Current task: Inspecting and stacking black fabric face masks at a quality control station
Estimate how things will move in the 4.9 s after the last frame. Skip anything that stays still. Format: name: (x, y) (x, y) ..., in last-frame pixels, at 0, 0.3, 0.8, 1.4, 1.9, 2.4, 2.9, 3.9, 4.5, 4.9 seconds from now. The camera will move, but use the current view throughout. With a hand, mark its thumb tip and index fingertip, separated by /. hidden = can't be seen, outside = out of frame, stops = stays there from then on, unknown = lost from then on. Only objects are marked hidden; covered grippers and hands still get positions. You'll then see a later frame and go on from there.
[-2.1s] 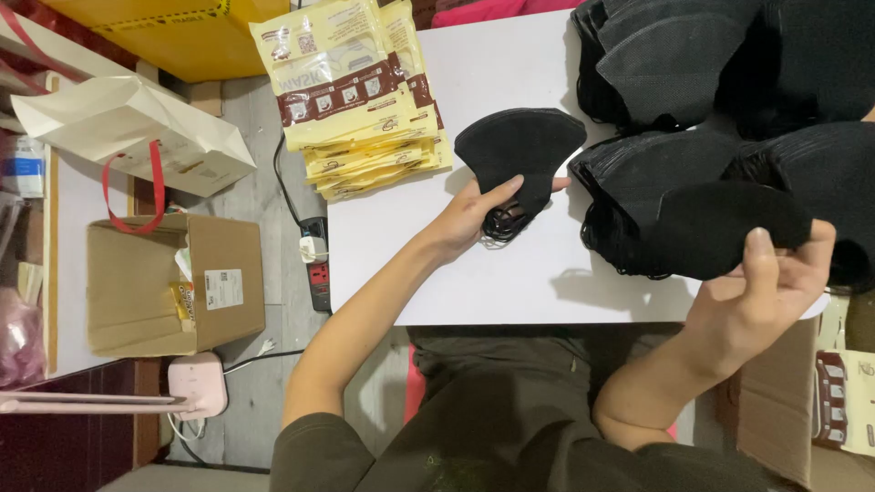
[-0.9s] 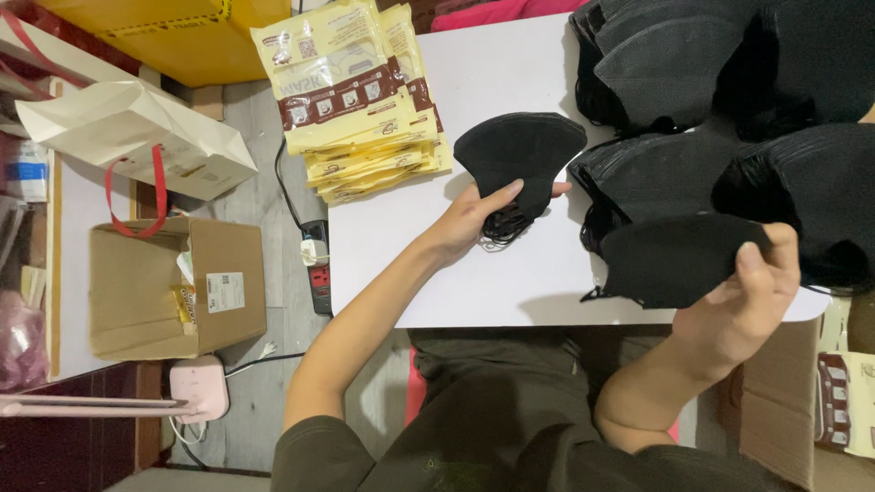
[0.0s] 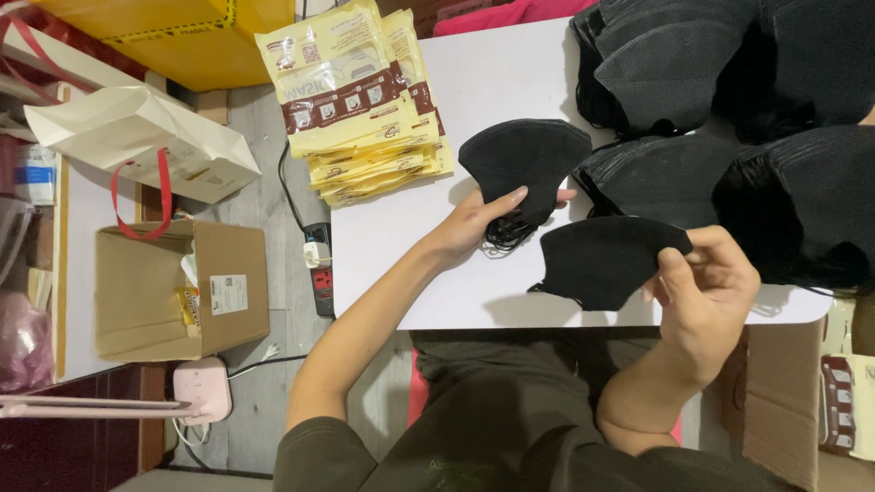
stack of black face masks: (524, 171) (526, 174) (525, 172) (526, 170) (528, 174) (537, 176) (541, 187) (543, 208) stops
black fabric face mask: (608, 261) (575, 267) (547, 265) (538, 265) (532, 253) (537, 228) (541, 211) stops
left hand: (526, 191)/(560, 188) (527, 192)/(562, 194) (528, 189)/(557, 189) (526, 192)/(555, 190) (532, 199)/(561, 199) (525, 223)/(541, 210) (520, 235)/(534, 228) (538, 244)/(545, 239) (502, 244)/(529, 241) (483, 261)/(511, 253)
right hand: (663, 247)/(666, 250) (633, 248)/(635, 251) (605, 252)/(600, 248) (595, 248)/(591, 246) (584, 239)/(587, 236) (591, 221)/(602, 223) (594, 207)/(608, 217) (594, 208)/(616, 219) (596, 207)/(612, 190) (595, 206)/(611, 192)

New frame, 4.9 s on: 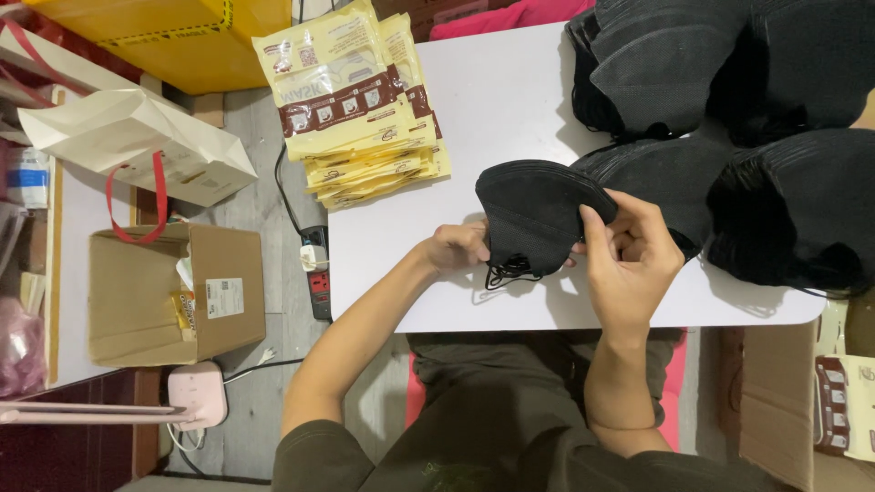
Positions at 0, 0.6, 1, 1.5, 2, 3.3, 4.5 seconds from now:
stack of black face masks: (539, 210) (537, 211) (537, 210) (539, 208) (539, 206) (542, 207) (522, 172)
left hand: (478, 263)/(506, 255) (528, 266)/(548, 235) (501, 260)/(527, 250) (543, 245)/(556, 238) (540, 234)/(549, 234) (538, 229)/(550, 232) (522, 193)/(555, 195)
right hand: (588, 208)/(604, 195) (589, 209)/(607, 197) (588, 211)/(608, 198) (592, 207)/(608, 197) (589, 212)/(607, 206) (595, 210)/(618, 205) (683, 184)/(688, 189)

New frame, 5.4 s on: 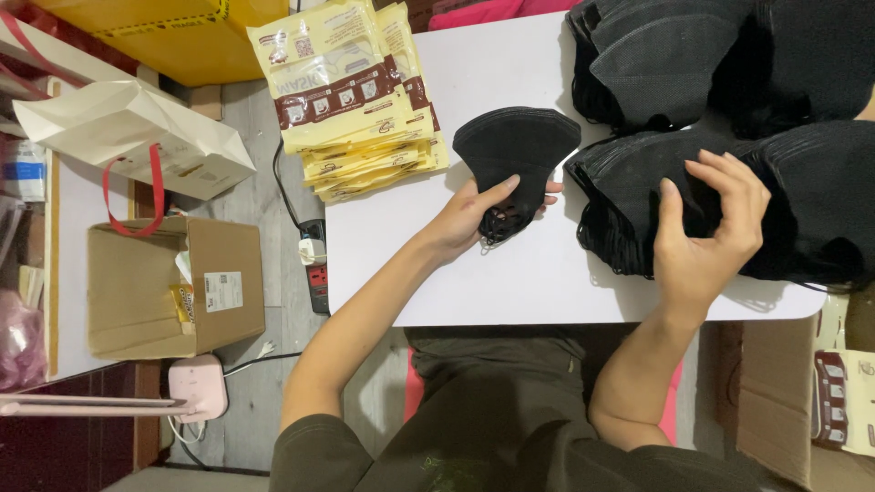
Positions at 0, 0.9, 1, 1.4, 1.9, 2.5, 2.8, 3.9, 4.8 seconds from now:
black fabric face mask: (649, 190) (649, 190) (649, 190) (649, 190) (649, 190) (649, 190) (649, 191) (656, 205) (655, 209)
right hand: (673, 176)/(690, 167) (654, 185)/(691, 149) (654, 185)/(691, 149) (653, 185)/(691, 149) (651, 183)/(693, 149) (651, 183)/(695, 148) (647, 184)/(692, 146) (685, 186)/(709, 170) (692, 193)/(744, 174)

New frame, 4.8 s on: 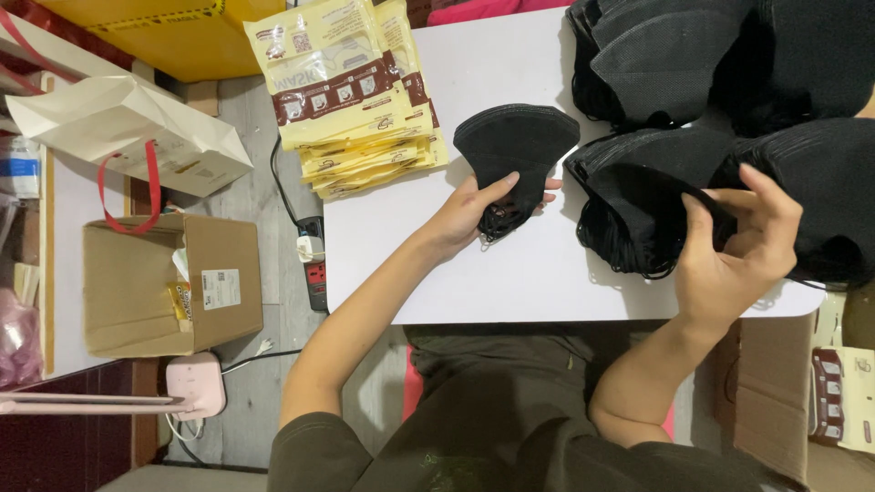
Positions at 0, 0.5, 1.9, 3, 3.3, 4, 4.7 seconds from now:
black fabric face mask: (655, 206) (662, 213) (683, 217) (680, 213) (690, 217) (690, 218) (700, 222)
right hand: (692, 190)/(745, 171) (704, 188)/(711, 199) (742, 205)/(747, 211) (741, 196)/(749, 200) (755, 203)/(764, 204) (755, 203)/(767, 207) (771, 213)/(782, 214)

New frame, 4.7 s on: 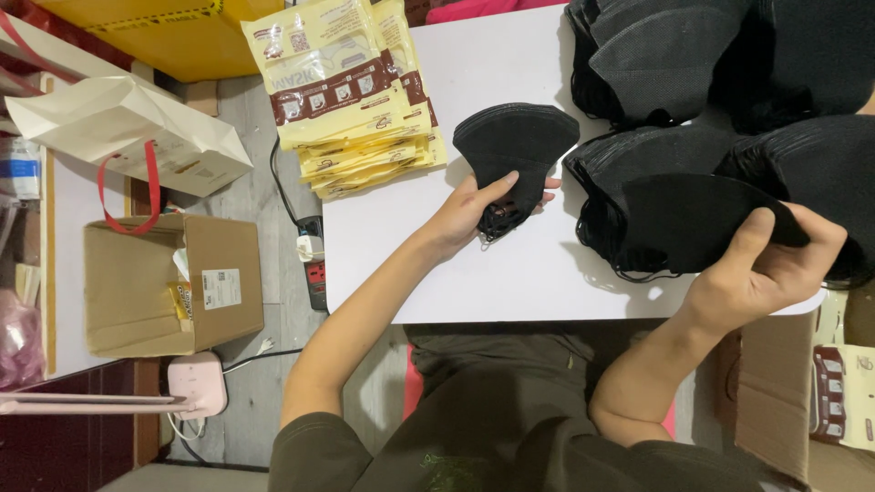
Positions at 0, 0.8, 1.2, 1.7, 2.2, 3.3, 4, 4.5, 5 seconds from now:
stack of black face masks: (514, 156) (515, 157) (515, 157) (517, 158) (518, 160) (531, 157) (536, 175) (538, 183) (539, 190)
black fabric face mask: (700, 220) (689, 218) (687, 226) (661, 232) (594, 237) (534, 213) (537, 202) stops
left hand: (517, 174)/(548, 173) (517, 175)/(548, 176) (517, 174)/(548, 175) (518, 176)/(552, 180) (521, 179)/(558, 188) (520, 210)/(536, 209) (524, 226)/(534, 217) (527, 229)/(531, 227) (533, 221)/(534, 232)
right hand: (772, 211)/(783, 212) (758, 204)/(770, 205) (759, 216)/(772, 216) (740, 213)/(730, 212) (654, 225)/(648, 209) (586, 211)/(586, 211) (592, 202)/(592, 204) (598, 197)/(602, 203) (602, 188)/(610, 202)

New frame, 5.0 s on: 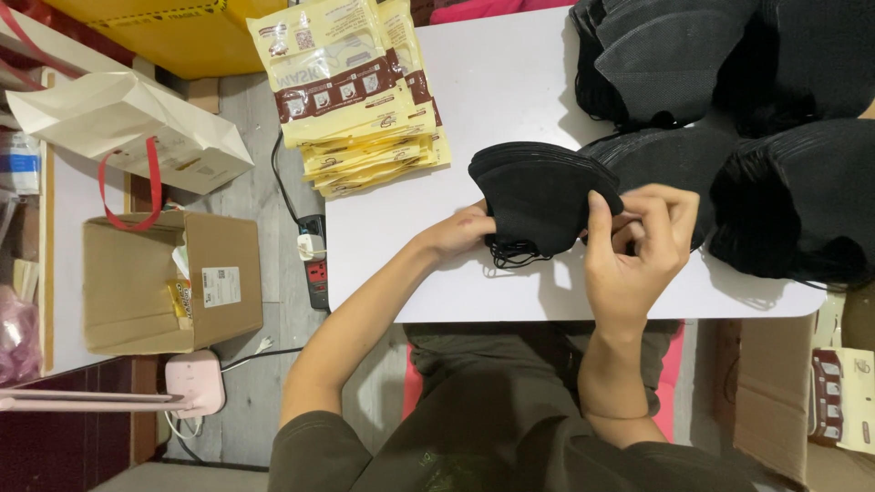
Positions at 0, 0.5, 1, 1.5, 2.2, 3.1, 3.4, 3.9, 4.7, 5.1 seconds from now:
left hand: (534, 221)/(535, 232) (527, 233)/(537, 228) (529, 229)/(537, 228) (529, 229)/(536, 220) (528, 225)/(533, 225) (522, 244)/(546, 213) (530, 243)/(551, 217) (557, 221)/(554, 237) (530, 220)/(545, 214) (530, 218)/(546, 211)
right hand: (604, 188)/(611, 202) (599, 188)/(614, 202) (598, 189)/(615, 202) (594, 189)/(612, 203) (590, 191)/(609, 205) (599, 183)/(620, 179) (605, 178)/(617, 198) (602, 179)/(611, 204) (595, 185)/(624, 195) (597, 187)/(637, 186)

